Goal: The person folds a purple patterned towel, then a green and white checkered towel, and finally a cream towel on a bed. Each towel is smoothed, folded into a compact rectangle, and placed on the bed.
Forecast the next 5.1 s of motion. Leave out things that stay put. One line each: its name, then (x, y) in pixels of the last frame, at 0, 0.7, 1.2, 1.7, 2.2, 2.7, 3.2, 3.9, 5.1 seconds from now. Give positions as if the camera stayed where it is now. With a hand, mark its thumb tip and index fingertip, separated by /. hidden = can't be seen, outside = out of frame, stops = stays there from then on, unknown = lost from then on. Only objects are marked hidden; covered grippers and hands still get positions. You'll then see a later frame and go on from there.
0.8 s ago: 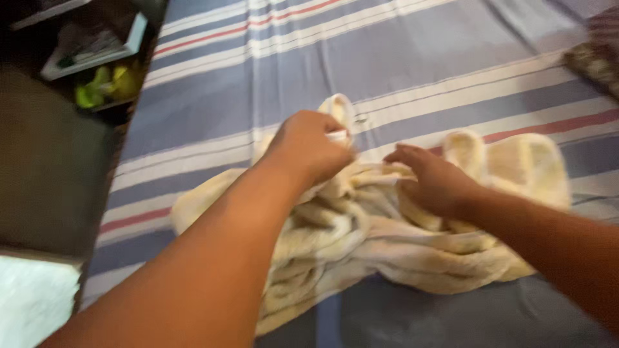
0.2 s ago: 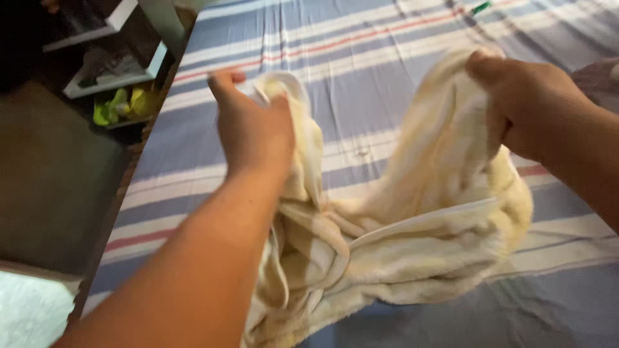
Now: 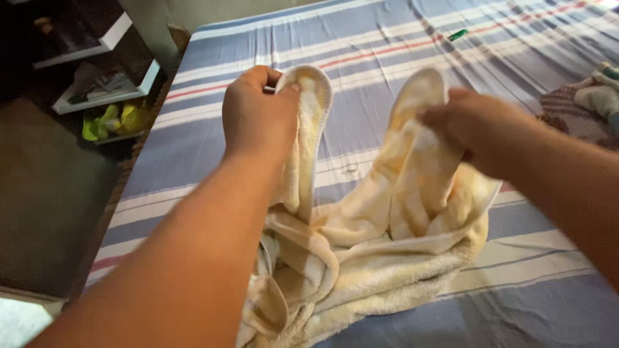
cream towel: (363, 232) (369, 242) (372, 221) (336, 196) (338, 194) (340, 209) (339, 209) (386, 209) (372, 181)
left hand: (297, 89)/(293, 92) (383, 82)/(392, 97) (379, 109)/(381, 104) (335, 14)/outside outside (418, 33)/(390, 65) (346, 4)/(331, 32) (423, 92)/(426, 92) (405, 69)/(427, 11)
right hand: (424, 103)/(425, 117) (389, 94)/(369, 123) (398, 99)/(413, 93) (373, 133)/(392, 124) (406, 113)/(392, 133) (430, 26)/(385, 91) (373, 169)/(380, 172) (423, 103)/(415, 97) (461, 47)/(438, 73)

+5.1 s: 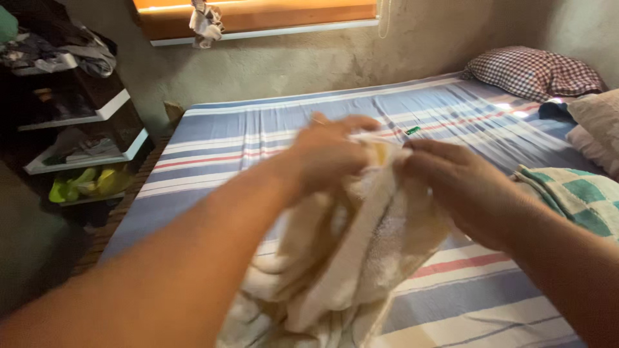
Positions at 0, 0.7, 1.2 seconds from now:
cream towel: (343, 246) (369, 264) (348, 244)
left hand: (366, 166)/(378, 129) (384, 200)/(398, 177) (341, 151)/(341, 157)
right hand: (400, 156)/(388, 169) (417, 185)/(392, 179) (436, 187)/(436, 199)

